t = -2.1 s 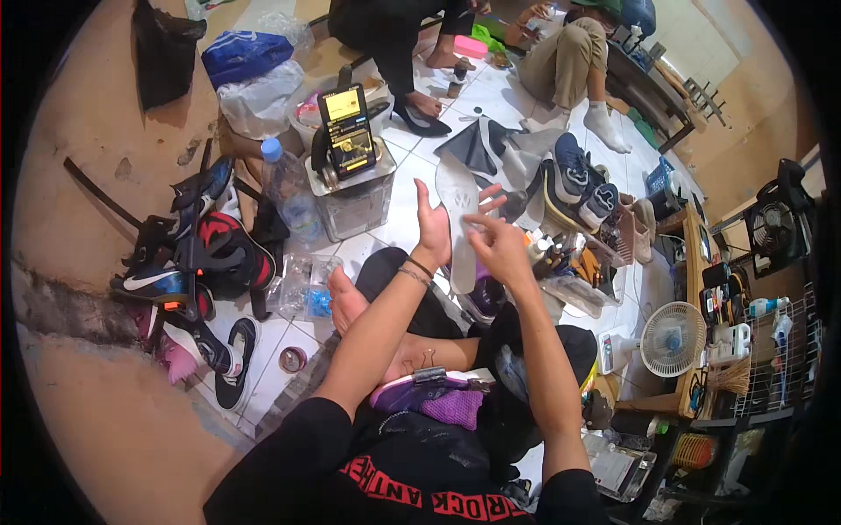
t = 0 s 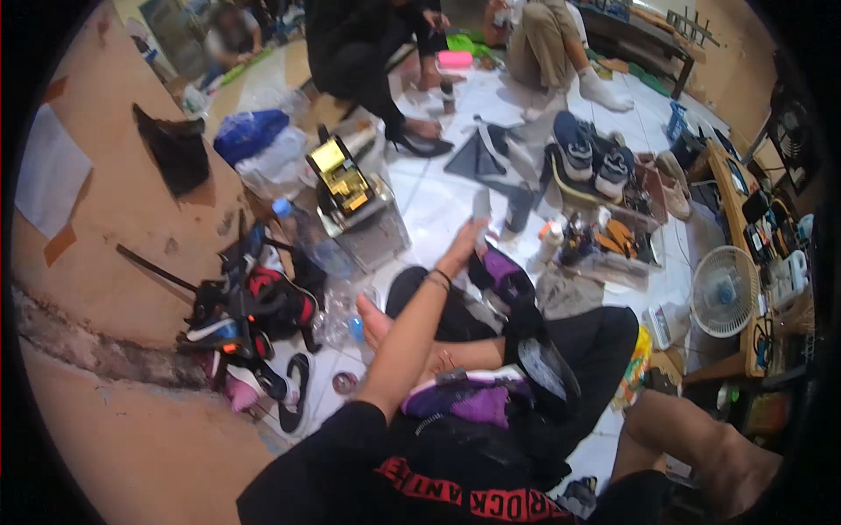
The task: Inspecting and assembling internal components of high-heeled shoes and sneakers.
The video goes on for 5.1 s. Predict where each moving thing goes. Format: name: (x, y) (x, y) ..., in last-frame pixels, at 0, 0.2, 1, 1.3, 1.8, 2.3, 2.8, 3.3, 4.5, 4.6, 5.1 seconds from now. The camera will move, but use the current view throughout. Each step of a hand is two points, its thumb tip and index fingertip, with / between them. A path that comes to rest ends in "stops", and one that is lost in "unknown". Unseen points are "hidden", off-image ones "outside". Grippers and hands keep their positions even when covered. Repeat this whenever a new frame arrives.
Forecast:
black insole with grey underside: (480, 226) (482, 240) (529, 250) (519, 241) (529, 245) (572, 321) (568, 331) (558, 329) (570, 345) (570, 345) (571, 353)
left hand: (485, 217)/(489, 219) (463, 201)/(488, 207) (521, 237)/(514, 224) (506, 234)/(492, 219) (496, 230)/(496, 208) (544, 291)/(556, 271) (555, 307)/(570, 291) (551, 295)/(564, 284) (540, 335)/(546, 323) (539, 335)/(547, 320) (541, 339)/(565, 317)

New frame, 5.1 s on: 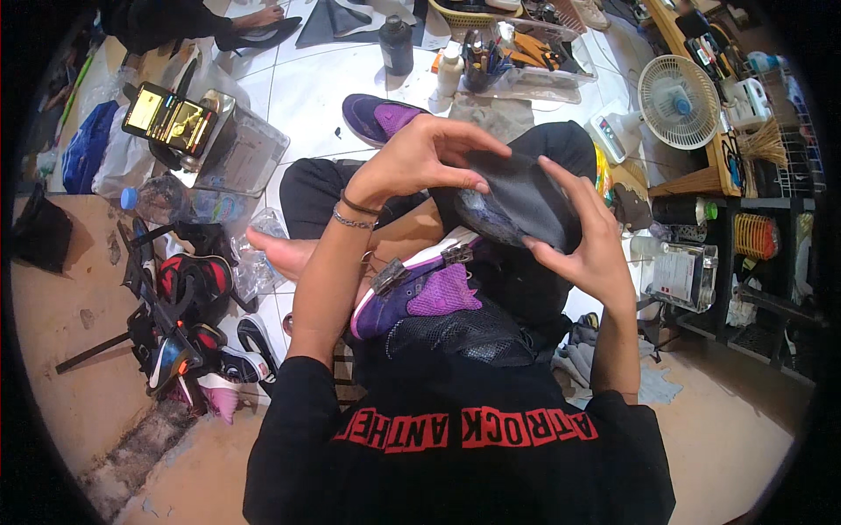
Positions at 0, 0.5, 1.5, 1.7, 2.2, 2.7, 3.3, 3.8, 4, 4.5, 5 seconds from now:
black insole with grey underside: (528, 197) (536, 191) (527, 199) (530, 200) (524, 193) (538, 216) (532, 199) (541, 193) (543, 195) (548, 207) (516, 216)
black high-heeled shoe: (484, 213) (484, 213) (484, 213) (484, 213) (484, 213) (484, 213) (484, 213) (484, 213) (484, 213) (484, 213) (464, 205)
left hand: (482, 189)/(503, 153) (492, 188)/(513, 158) (498, 200)/(514, 174) (491, 191)/(510, 165) (482, 178)/(498, 163) (509, 200)/(525, 179) (504, 201)/(520, 175) (512, 199)/(528, 167) (518, 199)/(528, 172) (522, 201)/(530, 179) (446, 119)/(450, 103)
right hand: (535, 237)/(541, 167) (540, 227)/(545, 190) (538, 224)/(545, 189) (548, 237)/(551, 187) (561, 241)/(559, 220) (573, 257)/(588, 227) (543, 216)/(550, 194) (559, 215)/(565, 198) (557, 215)/(564, 196) (566, 220)/(568, 204) (547, 241)/(553, 225)

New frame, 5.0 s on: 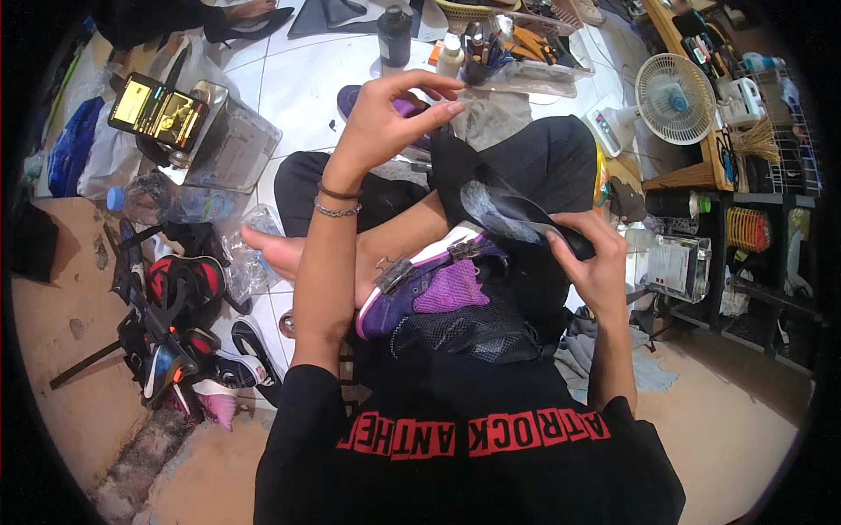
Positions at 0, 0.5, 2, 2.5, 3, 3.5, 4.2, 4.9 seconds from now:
black insole with grey underside: (523, 210) (531, 200) (490, 202) (483, 197) (475, 200) (472, 201) stops
black high-heeled shoe: (484, 199) (487, 202) (458, 202) (454, 201) (450, 202) stops
left hand: (454, 111)/(458, 95) (480, 140)/(476, 155) (426, 161)/(436, 172) (421, 163)/(426, 174) (425, 167)/(427, 178) (426, 166)/(438, 176) (434, 171)/(444, 179) (428, 166)/(426, 179)
right hand: (554, 235)/(559, 219) (559, 213)/(564, 204) (496, 204)/(501, 193) (489, 198)/(493, 186) (480, 197)/(488, 188) (478, 202)/(482, 191) (480, 202)/(482, 194) (471, 203)/(474, 194)

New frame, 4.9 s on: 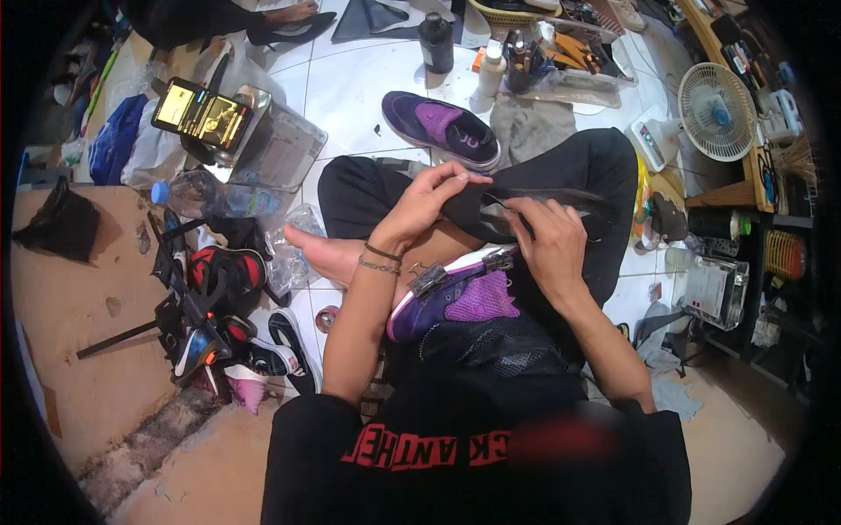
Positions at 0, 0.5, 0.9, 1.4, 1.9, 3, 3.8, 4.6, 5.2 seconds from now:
black insole with grey underside: (506, 211) (506, 209) (507, 210) (511, 210) (519, 209) (526, 207) (525, 218) (523, 214) (531, 210)
black high-heeled shoe: (481, 213) (483, 214) (481, 213) (478, 214) (479, 212) (477, 212) (492, 218) (491, 218) (509, 216)
left hand: (468, 176)/(466, 189) (466, 177)/(464, 190) (466, 177)/(466, 190) (469, 176)/(486, 182) (468, 174)/(485, 182) (468, 177)/(484, 181) (475, 187)/(480, 191) (482, 209)/(479, 194) (489, 219)/(514, 192)
right hand: (509, 216)/(512, 206) (505, 214)/(507, 206) (502, 216)/(505, 206) (498, 213)/(500, 205) (493, 213)/(497, 205) (490, 216)/(496, 203) (550, 253)/(528, 215) (563, 217)/(556, 201) (563, 205)/(579, 189)

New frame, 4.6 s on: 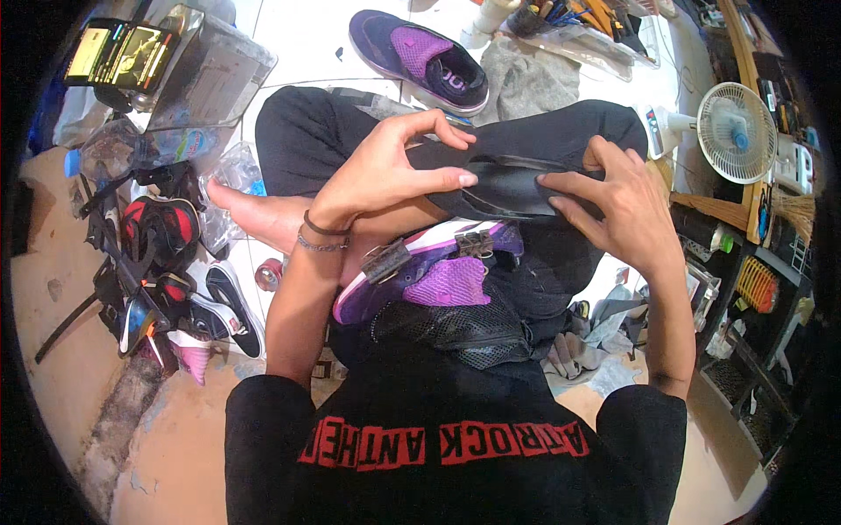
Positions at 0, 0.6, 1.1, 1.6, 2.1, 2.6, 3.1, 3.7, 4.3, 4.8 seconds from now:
black insole with grey underside: (513, 188) (524, 189) (530, 189) (526, 191) (523, 192) (528, 192) (526, 194) (527, 190) (538, 194) (564, 186)
black high-heeled shoe: (473, 188) (497, 190) (507, 197) (508, 195) (508, 194) (508, 194) (508, 194) (510, 193) (523, 191) (539, 183)
left hand: (463, 175)/(461, 154) (471, 190)/(509, 161) (488, 211)/(508, 175) (483, 208)/(492, 187) (488, 210)/(497, 183) (484, 211)/(497, 171) (482, 224)/(488, 187) (498, 249)/(501, 191) (505, 257)/(509, 195) (543, 261)/(564, 205)
right hand: (562, 204)/(557, 181) (565, 190)/(587, 175) (565, 185)/(583, 181) (559, 182)/(578, 169) (562, 189)/(582, 176) (571, 190)/(596, 173) (566, 180)/(598, 176) (566, 180)/(595, 173) (587, 183)/(605, 172) (587, 195)/(614, 165)

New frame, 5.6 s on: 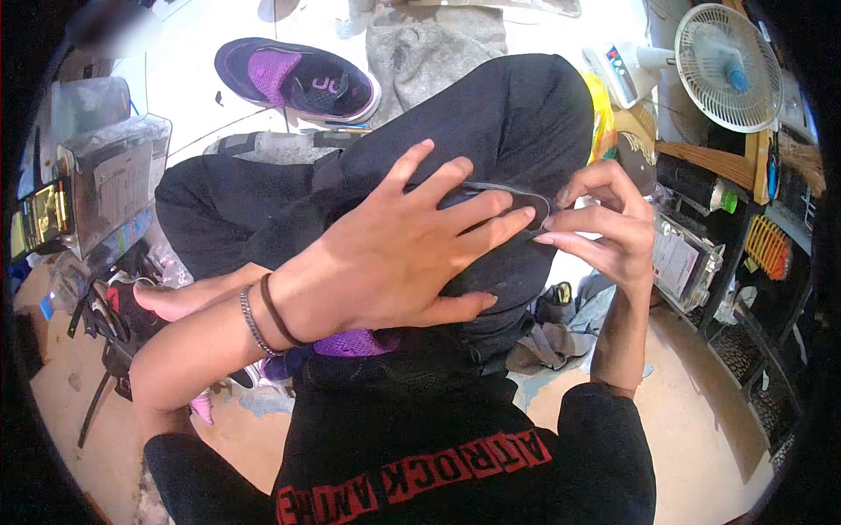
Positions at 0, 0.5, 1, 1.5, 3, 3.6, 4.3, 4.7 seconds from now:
black high-heeled shoe: (470, 199) (491, 204) (489, 217) (330, 222) (350, 208) (346, 196) (347, 195) (343, 201)
left hand: (486, 298)/(531, 215) (502, 311)/(515, 217) (429, 280)/(451, 202) (282, 193)/(307, 183) (280, 190)/(312, 170) (269, 166)/(314, 168) (278, 163)/(318, 175) (265, 166)/(307, 172)
right hand: (541, 242)/(553, 219) (540, 242)/(550, 225) (555, 244)/(560, 220) (397, 248)/(362, 224) (387, 229)/(376, 216) (384, 208)/(382, 196) (377, 198)/(379, 189) (375, 194)/(378, 187)

